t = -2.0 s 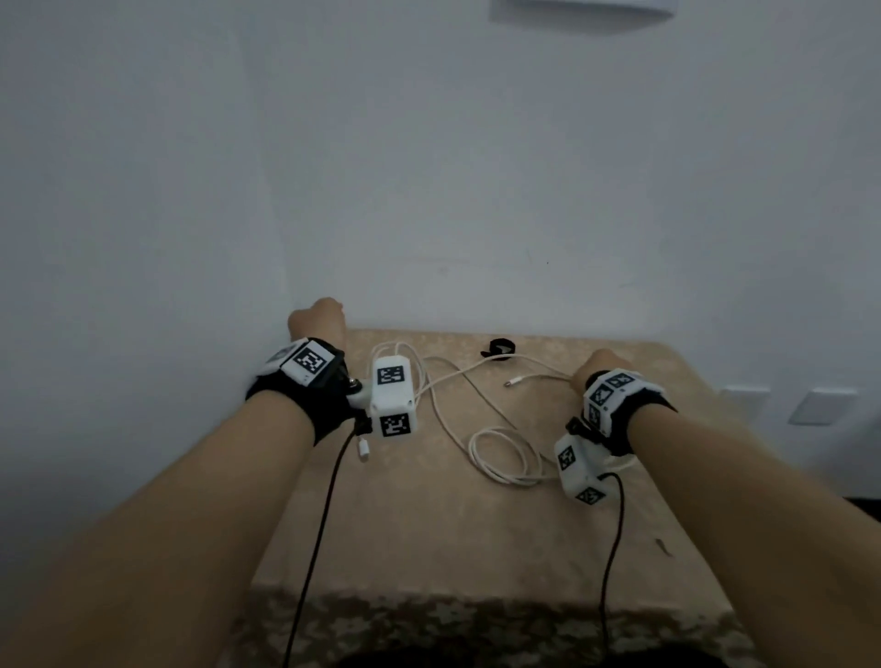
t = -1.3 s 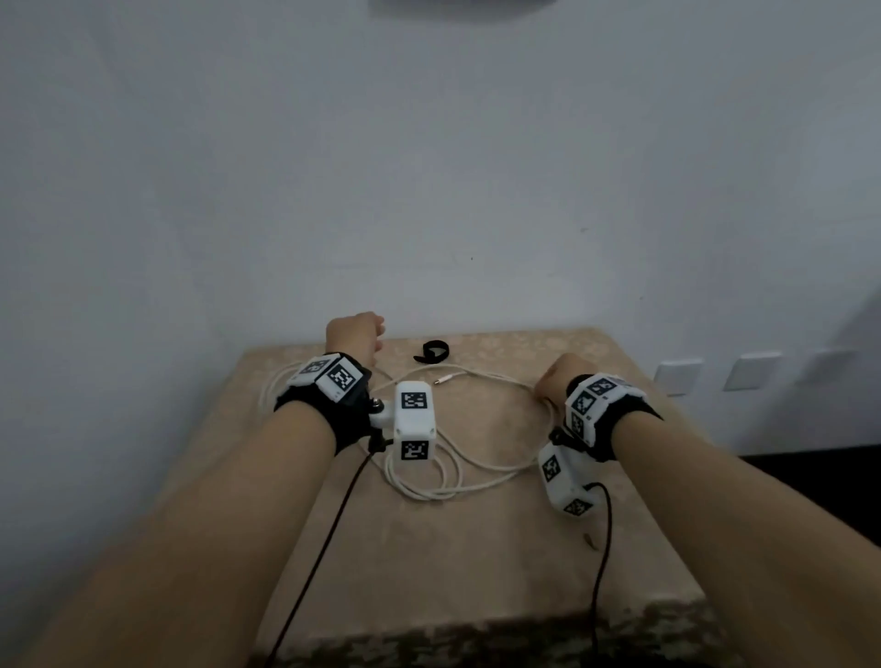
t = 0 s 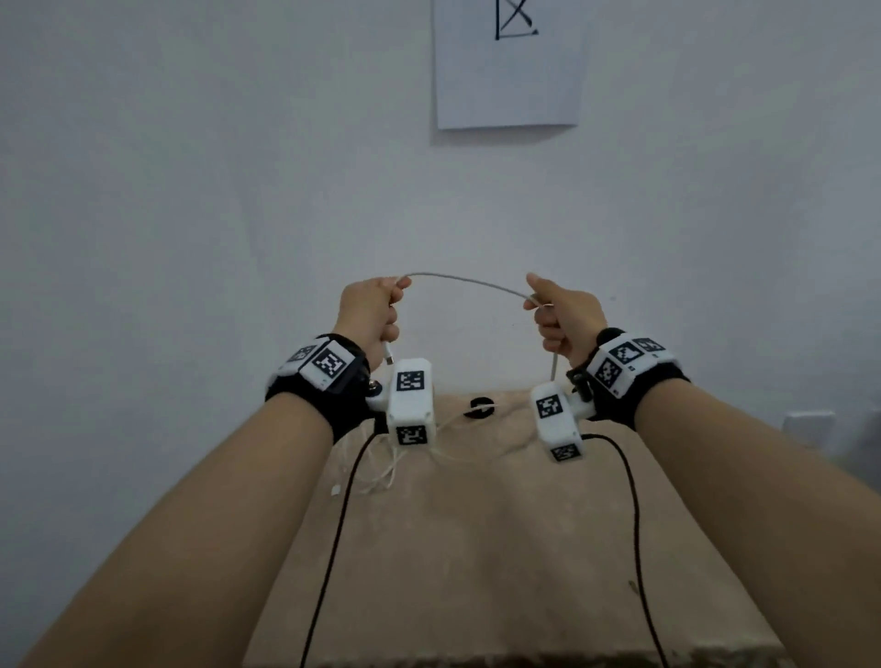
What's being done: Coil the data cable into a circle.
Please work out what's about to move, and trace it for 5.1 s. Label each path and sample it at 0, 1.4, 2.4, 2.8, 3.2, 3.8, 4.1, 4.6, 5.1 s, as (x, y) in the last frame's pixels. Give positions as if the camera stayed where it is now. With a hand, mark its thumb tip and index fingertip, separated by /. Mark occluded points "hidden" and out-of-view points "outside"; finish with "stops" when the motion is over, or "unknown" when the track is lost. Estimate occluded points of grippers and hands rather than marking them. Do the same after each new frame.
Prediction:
white data cable: (471, 281) (469, 366) (466, 389) (472, 388) (472, 389) (468, 384) (466, 381) (476, 385) (471, 378)
left hand: (387, 291)/(407, 285) (425, 339)/(435, 347) (455, 341)/(461, 367) (433, 337)/(443, 346) (446, 348)/(460, 358) (431, 338)/(438, 346) (422, 341)/(429, 346) (451, 350)/(464, 356) (451, 342)/(456, 361)
right hand: (529, 274)/(530, 306) (490, 352)/(472, 359) (483, 360)/(473, 372) (494, 345)/(481, 352) (489, 355)/(476, 368) (505, 345)/(493, 358) (489, 368)/(481, 375) (486, 357)/(472, 365) (489, 352)/(484, 349)

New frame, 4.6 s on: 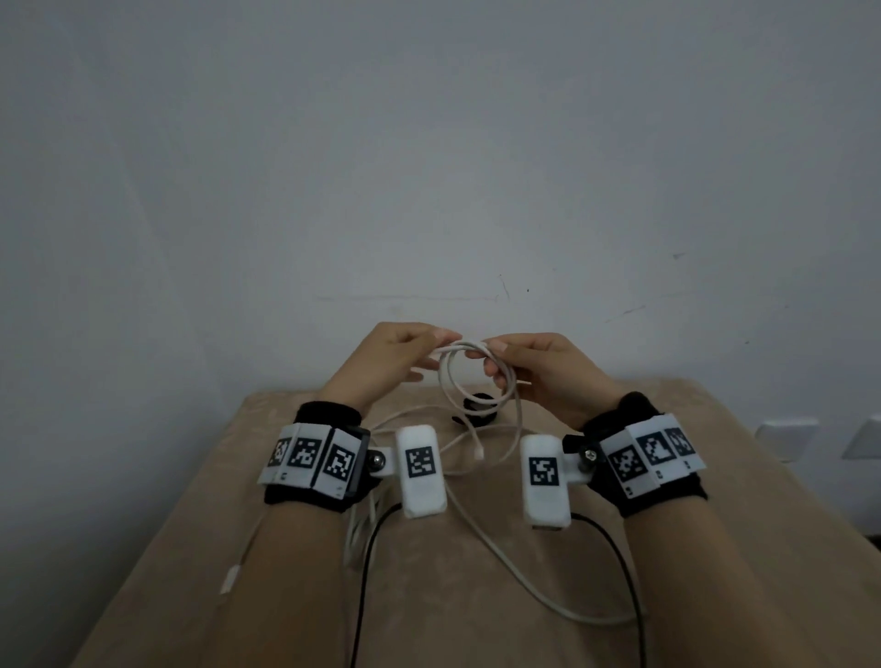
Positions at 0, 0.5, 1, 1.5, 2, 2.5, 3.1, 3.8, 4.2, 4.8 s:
white data cable: (475, 386) (468, 374) (474, 379) (473, 380) (465, 385) (479, 404) (475, 399) (473, 390) stops
left hand: (440, 330)/(459, 339) (440, 318)/(446, 349) (440, 320)/(439, 343) (430, 315)/(429, 330) (428, 315)/(428, 330) (431, 363)/(436, 344) (441, 340)/(451, 336) (442, 314)/(446, 332) (464, 341)/(466, 347) (444, 321)/(450, 338)
right hand: (492, 343)/(471, 355) (496, 335)/(489, 330) (541, 311)/(527, 326) (556, 321)/(544, 334) (520, 321)/(507, 334) (593, 289)/(571, 285) (491, 324)/(474, 356) (532, 311)/(520, 320) (512, 298)/(487, 323) (565, 310)/(548, 312)

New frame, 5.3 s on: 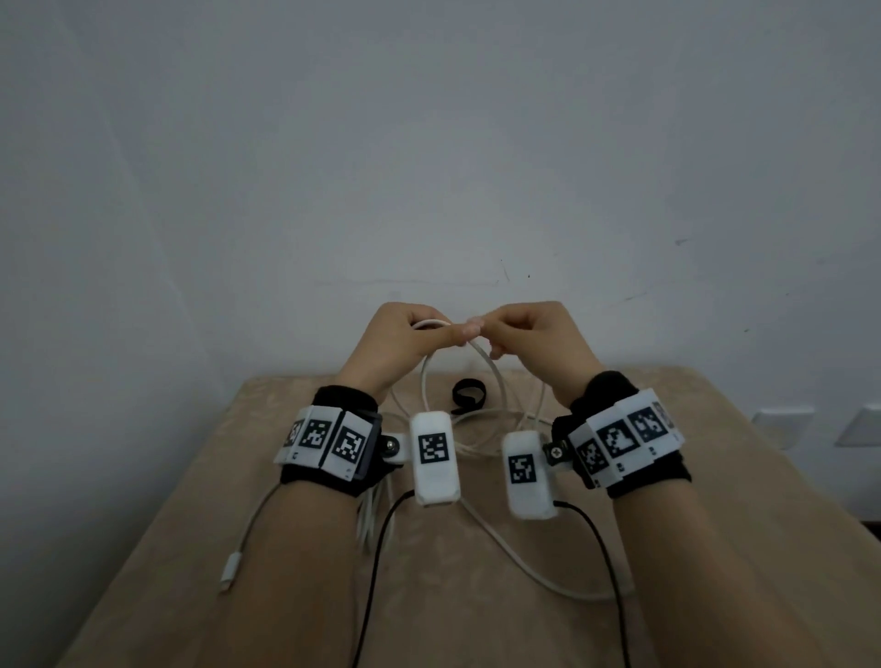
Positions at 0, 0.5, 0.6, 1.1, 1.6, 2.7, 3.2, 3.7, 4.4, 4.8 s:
white data cable: (475, 383) (484, 375) (488, 380) (478, 379) (474, 385) (464, 383) (469, 362) (455, 373) (445, 370) (447, 367)
left hand: (479, 326)/(463, 341) (453, 308)/(449, 332) (469, 313)/(462, 337) (409, 290)/(422, 315) (385, 300)/(401, 286) (451, 276)/(471, 302) (395, 266)/(420, 283) (351, 242)/(366, 263) (329, 256)/(338, 270) (353, 265)/(362, 284)
right hand: (477, 318)/(470, 332) (594, 320)/(590, 302) (571, 303)/(566, 276) (563, 287)/(547, 300) (584, 313)/(586, 304) (486, 287)/(475, 289) (531, 271)/(517, 280) (508, 313)/(505, 275) (515, 312)/(506, 308) (517, 301)/(511, 265)

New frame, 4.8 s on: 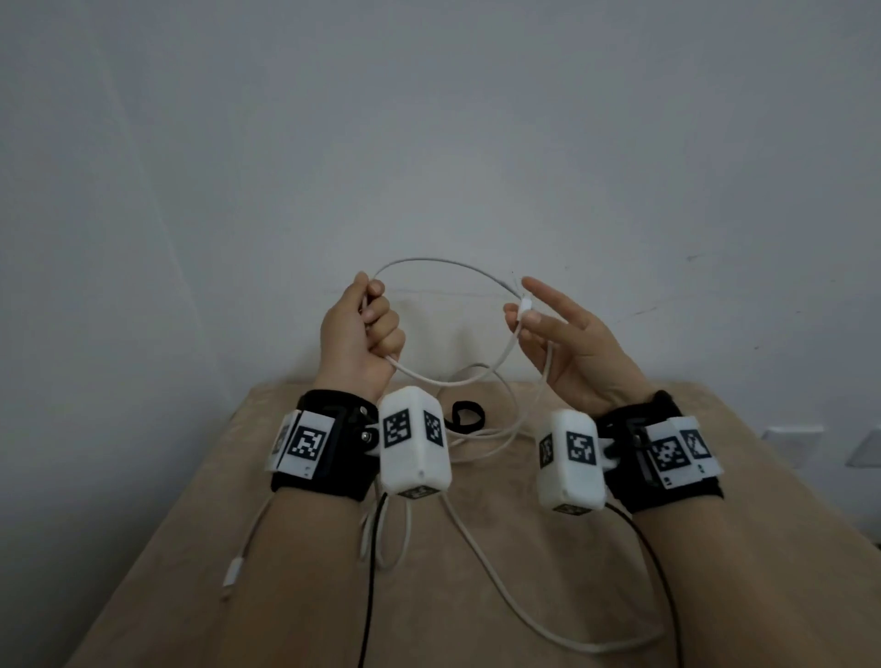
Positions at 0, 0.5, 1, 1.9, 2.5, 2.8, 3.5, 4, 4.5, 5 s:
white data cable: (458, 379) (475, 374) (485, 391) (485, 385) (479, 382) (478, 380) (487, 383) (488, 401) (478, 377) (481, 383)
left hand: (366, 275)/(376, 294) (417, 291)/(436, 311) (459, 316)/(481, 336) (462, 319)/(480, 339) (463, 306)/(461, 320) (438, 289)/(441, 304) (437, 301)/(444, 307) (484, 335)/(476, 375) (428, 290)/(424, 322) (446, 314)/(455, 340)
right hand: (530, 315)/(524, 278) (535, 296)/(532, 291) (520, 305)/(501, 297) (496, 311)/(472, 301) (500, 304)/(467, 322) (511, 301)/(480, 316) (517, 308)/(508, 329) (496, 321)/(491, 362) (522, 302)/(511, 333) (513, 304)/(499, 327)

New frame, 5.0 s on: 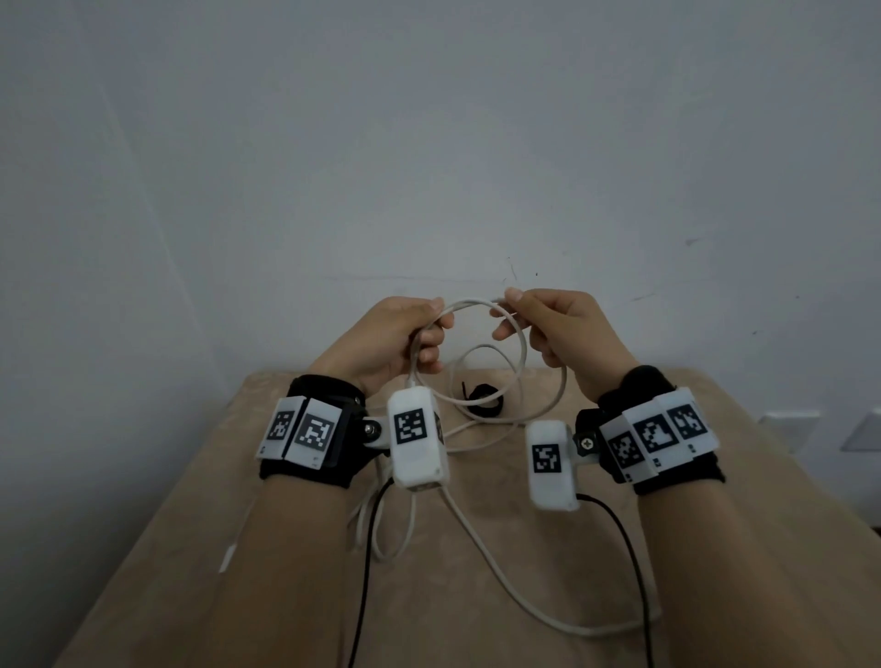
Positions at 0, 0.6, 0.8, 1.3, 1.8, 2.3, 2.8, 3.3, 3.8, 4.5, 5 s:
white data cable: (478, 369) (484, 387) (484, 382) (471, 369) (474, 370) (476, 392) (474, 368) (471, 359) (471, 354) (474, 374) (466, 353)
left hand: (442, 299)/(451, 326) (475, 312)/(477, 352) (464, 297)/(452, 334) (422, 270)/(421, 302) (435, 298)/(450, 323) (475, 307)/(459, 345) (429, 266)/(415, 299) (420, 268)/(412, 295) (423, 273)/(417, 301) (461, 300)/(444, 334) (408, 265)/(401, 298)
right hand: (510, 288)/(495, 312) (484, 307)/(480, 333) (495, 292)/(473, 321) (512, 280)/(486, 305) (508, 300)/(493, 315) (482, 324)/(471, 345) (519, 287)/(495, 312) (502, 294)/(484, 306) (502, 291)/(487, 300) (487, 304)/(472, 331) (521, 282)/(501, 307)

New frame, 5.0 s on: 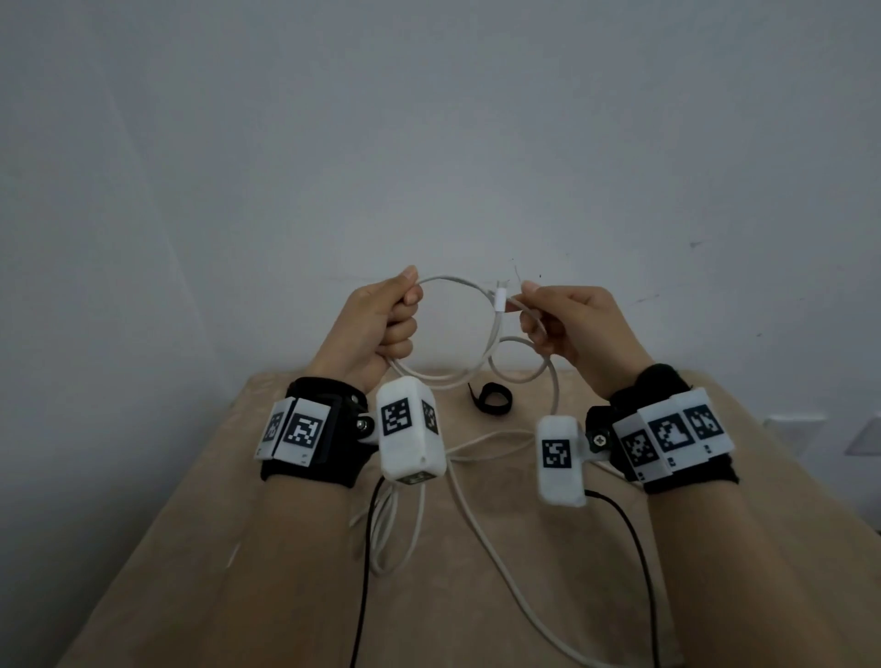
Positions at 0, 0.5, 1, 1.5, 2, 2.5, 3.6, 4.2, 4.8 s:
white data cable: (471, 355) (464, 343) (461, 342) (468, 320) (467, 329) (468, 349) (478, 355) (469, 347) (466, 343)
left hand: (412, 267)/(405, 300) (402, 258)/(405, 291) (407, 259)/(410, 289) (401, 245)/(439, 248) (408, 262)/(403, 297) (424, 273)/(435, 303) (439, 281)/(431, 310) (419, 268)/(417, 295) (418, 274)/(414, 298)
right hand: (526, 284)/(505, 309) (500, 298)/(487, 302) (498, 304)/(485, 315) (509, 286)/(494, 298) (509, 292)/(491, 308) (508, 310)/(494, 324) (543, 285)/(532, 277) (525, 283)/(506, 302) (508, 296)/(498, 297)

